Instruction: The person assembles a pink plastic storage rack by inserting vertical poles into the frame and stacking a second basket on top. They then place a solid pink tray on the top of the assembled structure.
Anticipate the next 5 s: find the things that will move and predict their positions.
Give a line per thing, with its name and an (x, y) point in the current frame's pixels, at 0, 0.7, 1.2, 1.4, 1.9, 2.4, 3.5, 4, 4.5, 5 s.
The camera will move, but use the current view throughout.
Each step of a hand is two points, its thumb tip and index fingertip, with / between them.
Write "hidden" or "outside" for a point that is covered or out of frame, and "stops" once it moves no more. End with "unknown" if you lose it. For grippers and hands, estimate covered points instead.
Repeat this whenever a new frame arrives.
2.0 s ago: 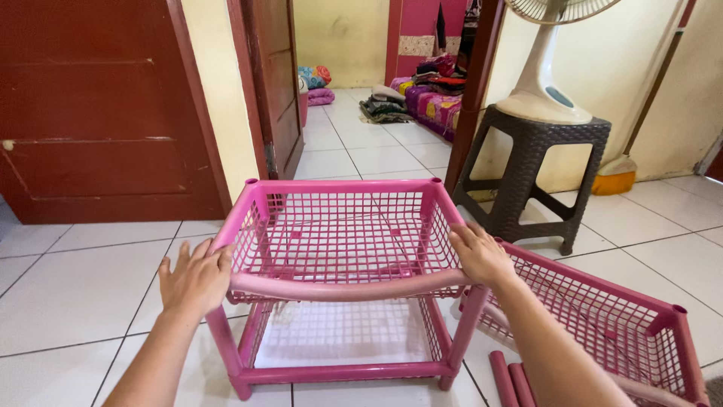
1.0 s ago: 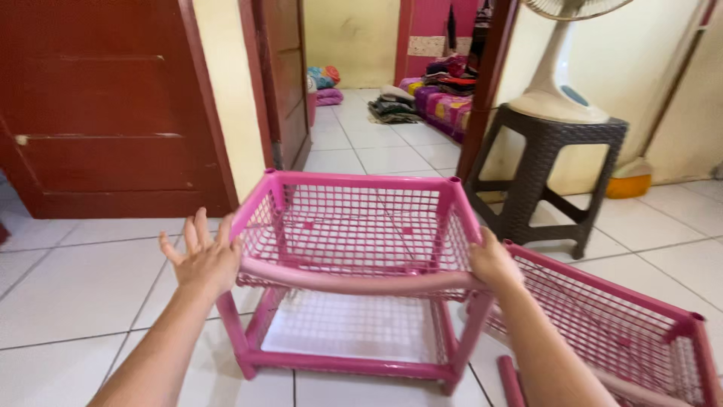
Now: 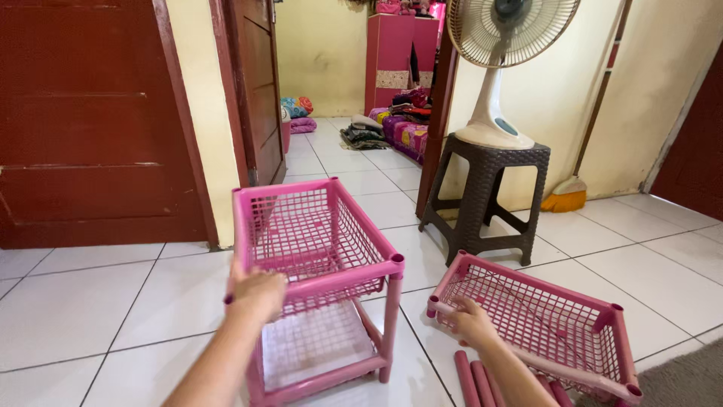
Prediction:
pink two-tier basket rack: (314, 277) (309, 271) (308, 268) (308, 267) (294, 281) (302, 288) stops
left hand: (275, 298)/(282, 295) (336, 283)/(332, 272) (325, 275)/(317, 283) (300, 263)/(293, 268) (311, 306)/(305, 300) (275, 285)/(269, 280) (267, 281)/(259, 279) (266, 279)/(260, 278) (266, 281)/(262, 272) (228, 293)/(222, 267)
right hand: (448, 314)/(450, 296) (394, 214)/(389, 198) (373, 236)/(364, 239) (369, 265)/(359, 248) (405, 299)/(403, 268) (443, 271)/(437, 269) (436, 260)/(429, 262) (437, 265)/(425, 266) (431, 262)/(421, 271) (416, 281)/(431, 255)

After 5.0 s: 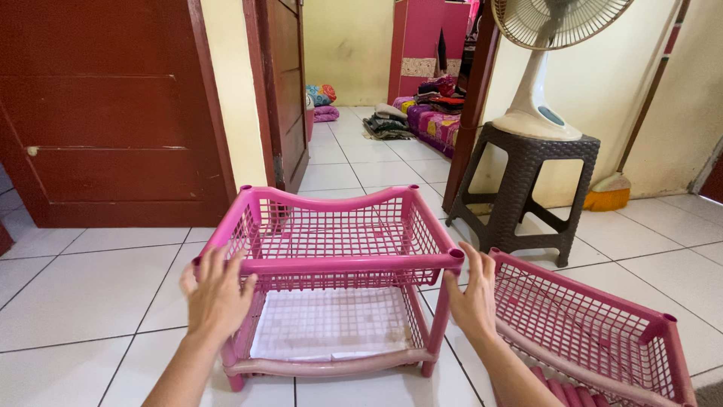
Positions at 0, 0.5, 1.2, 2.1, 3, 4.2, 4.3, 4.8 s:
pink two-tier basket rack: (333, 277) (346, 281) (348, 278) (348, 283) (336, 281) (336, 281) (336, 281) (319, 285)
pink plastic pole: hidden hidden hidden hidden outside outside outside (589, 285)
left hand: (254, 279)/(248, 252) (275, 296)/(269, 277) (264, 306)/(255, 302) (256, 308)/(235, 300) (450, 377)/(463, 342) (457, 398)/(470, 363) (456, 377)/(466, 338) (414, 275)/(409, 262)
right hand: (448, 275)/(465, 248) (424, 305)/(435, 245) (318, 317)/(315, 276) (412, 318)/(405, 276) outside/(596, 398) outside (597, 401)/(602, 399) (639, 257)/(621, 246)

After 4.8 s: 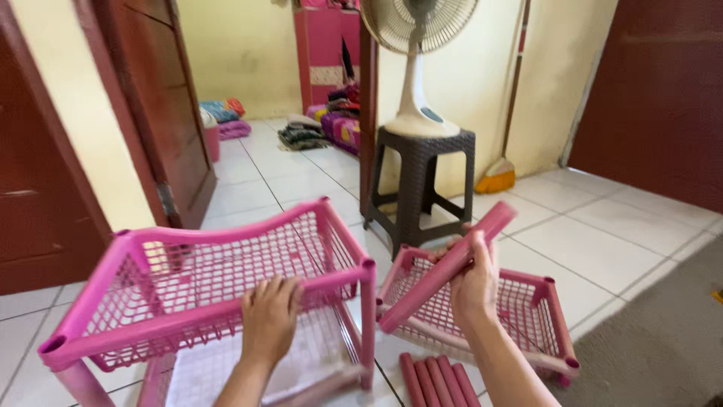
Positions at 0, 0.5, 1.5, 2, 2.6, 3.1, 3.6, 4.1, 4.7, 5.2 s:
pink two-tier basket rack: (226, 311) (245, 314) (240, 315) (237, 316) (234, 315) (203, 314) (200, 301) (226, 297) (259, 294) (261, 298)
pink plastic pole: (447, 267) (410, 222) (351, 220) (352, 220) (351, 228) (271, 250) (273, 229) (157, 252) (30, 234) (30, 234)
pink plastic pole: (465, 386) (465, 386) (465, 386) (465, 386) (465, 386) (465, 386) (465, 386) (465, 386) (447, 325) (366, 281)
left hand: (303, 285)/(300, 272) (343, 311)/(335, 295) (362, 313)/(335, 300) (363, 313)/(334, 304) (368, 309)/(352, 283) (325, 315)/(308, 307) (320, 295)/(314, 254) (270, 291)/(245, 296) (230, 295)/(214, 305) (324, 299)/(308, 284)
right hand: (482, 235)/(472, 227) (440, 176)/(421, 166) (351, 224)/(371, 244) (358, 214)/(362, 239) (359, 207)/(359, 222) (328, 242)/(321, 242) (434, 370)/(442, 380) (444, 363)/(447, 369) (446, 315)/(442, 312) (370, 284)/(369, 274)

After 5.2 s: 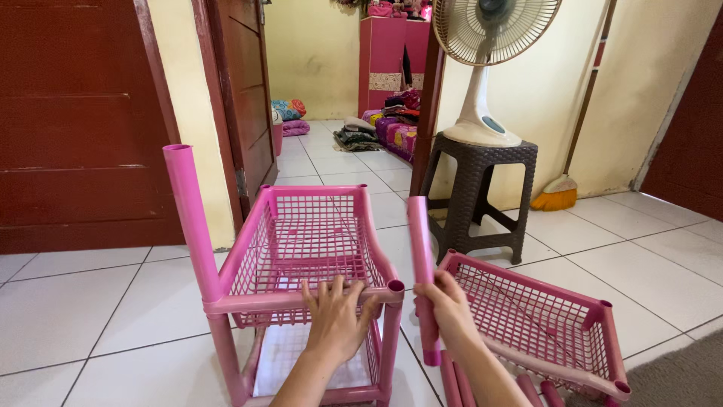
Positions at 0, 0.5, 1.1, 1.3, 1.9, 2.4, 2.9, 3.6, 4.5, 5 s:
pink two-tier basket rack: (311, 288) (302, 282) (298, 283) (298, 282) (297, 276) (293, 269) (290, 271) (292, 293) (299, 284) (274, 289)
pink plastic pole: (194, 224) (194, 224) (194, 224) (194, 224) (194, 224) (194, 224) (194, 224) (150, 217) (174, 188) (160, 174)
pink plastic pole: (424, 280) (441, 222) (378, 216) (370, 219) (367, 214) (369, 209) (368, 213) (315, 249) (228, 246) (106, 248)
pink plastic pole: (492, 387) (492, 387) (492, 387) (492, 387) (492, 387) (492, 387) (492, 387) (492, 387) (492, 387) (508, 371)
left hand: (378, 294)/(362, 279) (358, 300)/(342, 288) (358, 296)/(341, 289) (358, 297)/(341, 289) (359, 303)/(337, 294) (360, 300)/(336, 290) (358, 302)/(335, 291) (303, 320)/(281, 294) (308, 301)/(304, 291) (209, 319)/(226, 310)
right hand: (421, 285)/(420, 276) (419, 214)/(424, 225) (360, 233)/(373, 246) (356, 241)/(375, 249) (357, 257)/(377, 268) (362, 242)/(369, 262) (370, 238)/(367, 252) (479, 314)/(475, 318) (469, 390)/(475, 388) (496, 363)/(494, 359)

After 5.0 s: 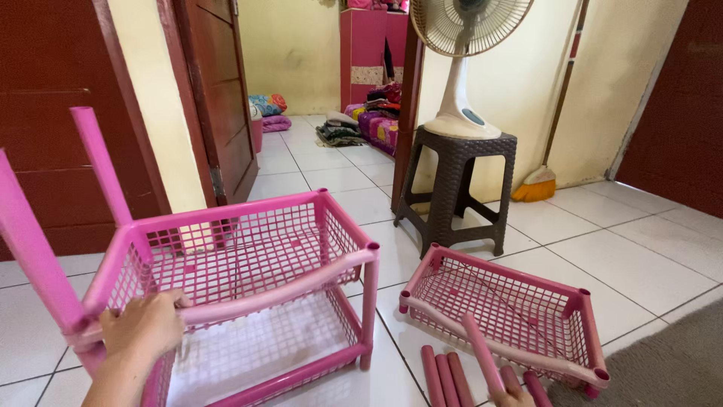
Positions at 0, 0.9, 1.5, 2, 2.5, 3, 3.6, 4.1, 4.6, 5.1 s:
pink two-tier basket rack: (243, 288) (241, 290) (247, 288) (240, 281) (243, 282) (232, 298) (252, 282) (255, 273) (240, 277) (253, 280)
pink plastic pole: (103, 167) (133, 150) (133, 150) (133, 150) (133, 150) (123, 155) (223, 139) (227, 126) (237, 130) (293, 135)
pink plastic pole: (34, 249) (31, 220) (31, 220) (31, 220) (31, 220) (32, 272) (92, 171) (104, 166) (105, 131) (190, 140)
pink plastic pole: (486, 362) (398, 196) (377, 195) (378, 195) (376, 194) (372, 201) (274, 226) (242, 223) (146, 224) (105, 223)
pink plastic pole: (460, 380) (460, 380) (460, 380) (460, 380) (460, 380) (460, 380) (460, 380) (460, 380) (449, 338) (385, 182)
left hand: (171, 321)/(191, 311) (304, 290)/(300, 288) (312, 292)/(302, 286) (314, 293)/(296, 282) (316, 290)/(296, 282) (375, 291)/(358, 269) (307, 306)/(277, 290) (327, 289)/(304, 249) (270, 273)/(254, 273) (259, 296)/(227, 297)
right hand: (473, 355)/(471, 350) (380, 225)/(374, 222) (354, 178)/(371, 192) (360, 180)/(367, 197) (368, 172)/(371, 188) (364, 201)/(373, 192) (458, 403)/(467, 394) (502, 404)/(507, 396) (447, 367)/(443, 354) (365, 208)/(368, 196)

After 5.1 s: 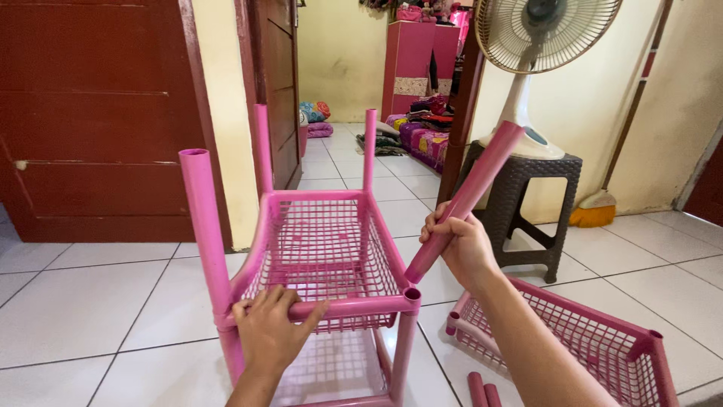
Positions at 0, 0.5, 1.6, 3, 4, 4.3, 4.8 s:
pink two-tier basket rack: (320, 288) (323, 288) (326, 279) (326, 294) (307, 298) (301, 300) (322, 293)
pink plastic pole: (369, 150) (369, 150) (369, 150) (369, 150) (279, 151) (272, 151) (237, 156)
pink plastic pole: (263, 149) (263, 149) (263, 149) (263, 149) (172, 181) (163, 183) (171, 208)
pink plastic pole: (208, 234) (208, 234) (208, 234) (208, 234) (381, 261) (387, 260) (460, 217)
pink plastic pole: (464, 203) (418, 220) (417, 208) (424, 224) (441, 192) (441, 191) (418, 162)
left hand: (325, 305)/(293, 302) (329, 302)/(296, 308) (332, 312)/(295, 297) (288, 328)/(263, 285) (364, 379)/(359, 319) (278, 326)/(284, 297) (330, 335)/(327, 288)
right hand: (438, 228)/(442, 215) (412, 257)/(409, 245) (413, 189)/(419, 205) (407, 187)/(431, 197) (422, 264)/(413, 259) (361, 355)/(381, 306) (444, 294)/(462, 280)

